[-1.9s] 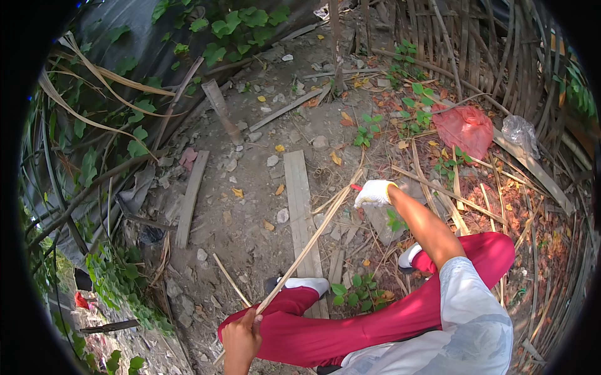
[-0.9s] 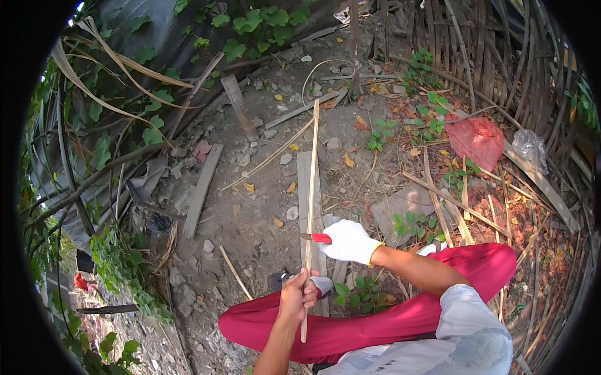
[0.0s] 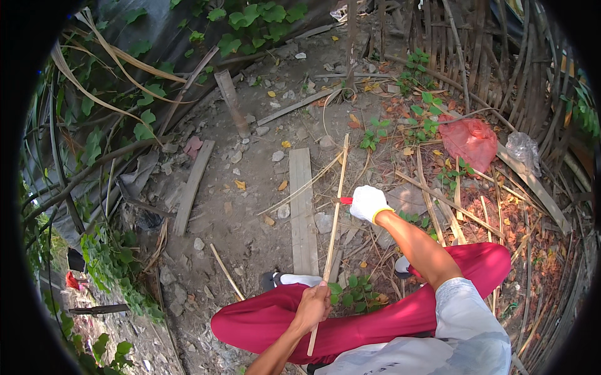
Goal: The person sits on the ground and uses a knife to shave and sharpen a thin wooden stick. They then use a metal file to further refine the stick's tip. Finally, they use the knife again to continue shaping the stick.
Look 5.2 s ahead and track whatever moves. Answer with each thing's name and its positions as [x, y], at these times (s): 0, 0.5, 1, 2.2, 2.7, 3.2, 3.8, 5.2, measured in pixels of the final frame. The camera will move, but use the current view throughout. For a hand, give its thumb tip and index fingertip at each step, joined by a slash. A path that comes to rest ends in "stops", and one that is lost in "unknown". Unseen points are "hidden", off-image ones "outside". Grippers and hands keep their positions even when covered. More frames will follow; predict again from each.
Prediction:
thin wooden stick: [333, 236] [319, 263] [286, 231] [226, 227] [227, 216] [226, 190] [233, 182] [276, 158]
small red-handled knife: [346, 201] [351, 189] [360, 212] [421, 243] stops
left hand: [324, 283]/[327, 297] [298, 331]/[300, 345] [248, 309]/[247, 311] [178, 248]/[173, 245] [195, 220]/[191, 216] [210, 184]/[210, 182] [216, 159]/[199, 145] [272, 136]/[271, 123]
right hand: [355, 204]/[359, 203] [358, 189]/[363, 189] [360, 224]/[367, 222] [438, 230]/[446, 225] [476, 262]/[479, 264] [454, 305]/[457, 303] [478, 300]/[477, 308] [515, 207]/[511, 211]

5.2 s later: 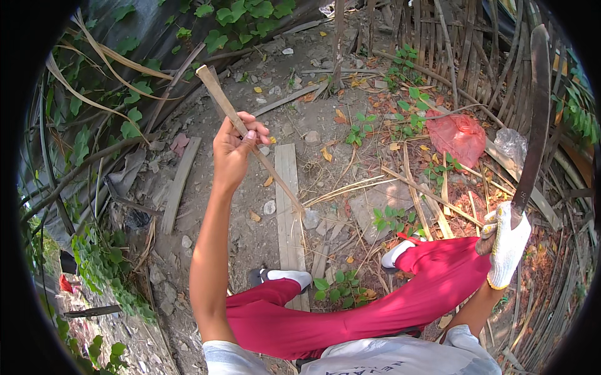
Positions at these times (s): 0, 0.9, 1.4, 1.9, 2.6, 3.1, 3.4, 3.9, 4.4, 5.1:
thin wooden stick: [258, 154] [268, 153] [267, 158] [267, 164] [272, 172] [267, 174] [256, 173] [260, 173] [257, 176] [266, 174]
long dark machete: [538, 131] [412, 133] [398, 140] [331, 133] [313, 208] [319, 235] [321, 208] [318, 231] [331, 162] [322, 194]
left hand: [255, 132]/[254, 119] [258, 100]/[252, 123] [256, 102]/[250, 127] [252, 103]/[248, 131] [248, 106]/[255, 129] [243, 115]/[249, 134] [235, 118]/[236, 140] [241, 119]/[240, 142] [239, 124]/[236, 148] [251, 121]/[248, 145]
right hand: [503, 204]/[499, 208] [413, 209]/[414, 213] [401, 218]/[404, 217] [342, 201]/[350, 199] [322, 243]/[328, 247] [326, 264]/[331, 270] [320, 240]/[324, 243] [326, 261]/[331, 267] [317, 219]/[321, 224] [317, 228]/[325, 234]

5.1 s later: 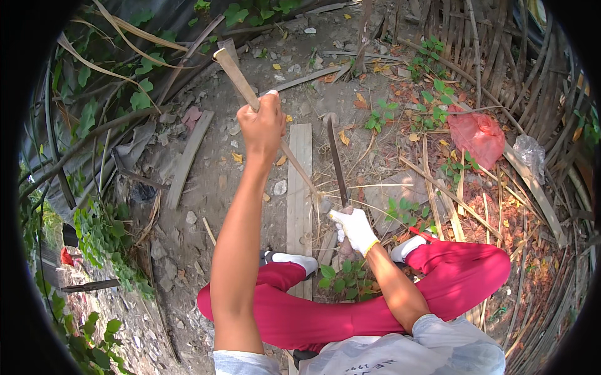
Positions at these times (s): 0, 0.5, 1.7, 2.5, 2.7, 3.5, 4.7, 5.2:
thin wooden stick: [285, 150] [292, 155] [250, 148] [282, 133] [274, 130] [282, 130] [296, 154] [281, 153]
long dark machete: [340, 178] [333, 226] [336, 221] [364, 177] [361, 182] [362, 174] [340, 164] [354, 158]
left hand: [274, 90]/[269, 117] [288, 96]/[281, 123] [218, 105]/[222, 120] [277, 84]/[284, 93] [251, 75]/[262, 78] [259, 79]/[269, 92] [269, 93]/[278, 107] [251, 88]/[261, 108]
right hand: [332, 213]/[339, 221] [336, 248]/[337, 252] [339, 248]/[346, 251] [352, 206]/[357, 213] [349, 212]/[356, 219] [352, 209]/[357, 217] [339, 214]/[346, 217] [352, 207]/[359, 211]

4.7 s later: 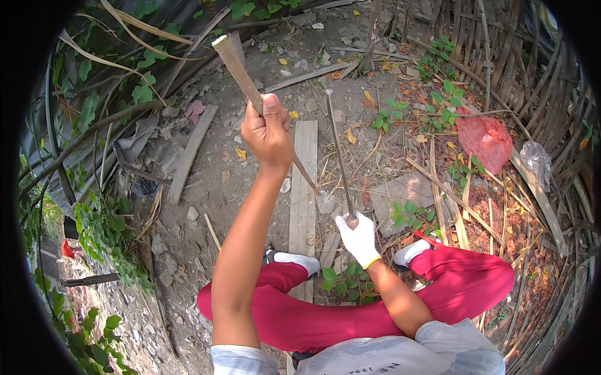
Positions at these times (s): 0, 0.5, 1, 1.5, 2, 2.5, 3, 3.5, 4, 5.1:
thin wooden stick: [296, 160] [280, 158] [277, 160] [280, 162] [265, 143] [280, 150] [273, 113] [277, 164] [302, 155] [278, 168]
long dark machete: [342, 167] [356, 160] [322, 202] [324, 207] [338, 198] [327, 207] [321, 200] [315, 215] [327, 223] [323, 213]
left hand: [268, 95]/[277, 110] [248, 90]/[260, 110] [253, 93]/[253, 111] [267, 105]/[263, 122] [252, 88]/[245, 118] [247, 84]/[259, 118] [262, 78]/[275, 109] [229, 99]/[248, 123] [259, 82]/[275, 112] [238, 110]/[254, 133]
right hand: [340, 218]/[347, 221] [353, 211]/[360, 215] [334, 236]/[342, 243] [329, 244]/[336, 252] [339, 232]/[344, 241] [328, 238]/[339, 251] [326, 238]/[334, 247] [316, 242]/[326, 245] [325, 243]/[335, 247] [326, 244]/[333, 245]

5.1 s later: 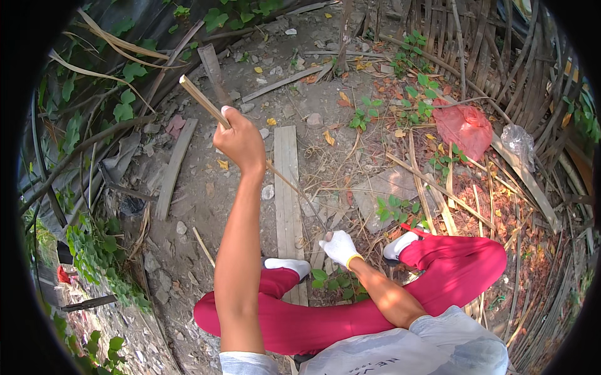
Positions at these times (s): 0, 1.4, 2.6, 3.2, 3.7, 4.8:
thin wooden stick: [269, 167] [258, 186] [244, 180] [235, 147] [244, 171] [226, 144]
long dark machete: [316, 212] [320, 200] [302, 172] [312, 225] [323, 202] [321, 203]
left hand: [228, 110]/[245, 133] [213, 125]/[230, 152] [198, 125]/[214, 147] [222, 112]/[237, 140] [213, 115]/[221, 143] [192, 110]/[211, 106]
right hand: [321, 243]/[328, 243] [317, 242]/[322, 244] [308, 224]/[318, 227] [322, 255]/[333, 262] [327, 238]/[335, 245] [325, 237]/[335, 243]

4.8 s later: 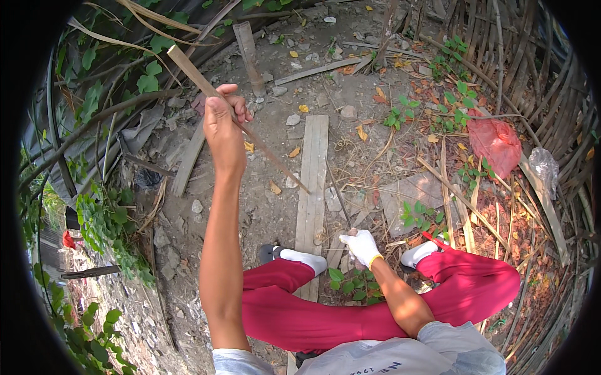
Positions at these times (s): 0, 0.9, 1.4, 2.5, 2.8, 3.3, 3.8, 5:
thin wooden stick: [251, 135] [258, 157] [269, 170] [266, 165] [274, 167] [249, 172] [229, 164] [262, 198]
long dark machete: [341, 202] [321, 199] [323, 221] [327, 221] [325, 218] [334, 232] [336, 225] hidden
left hand: [215, 95]/[236, 91] [213, 117]/[232, 125] [220, 121]/[242, 128] [222, 116]/[243, 124] [224, 121]/[245, 127] [192, 149]/[214, 153] [172, 123]/[194, 128] [175, 193]/[184, 185]
right hand: [341, 236]/[351, 244] [332, 237]/[341, 246] [330, 251]/[337, 262] [329, 247]/[335, 251] [329, 251]/[335, 255] [343, 258]/[345, 263] [342, 252]/[349, 256] [470, 318]/[474, 317]

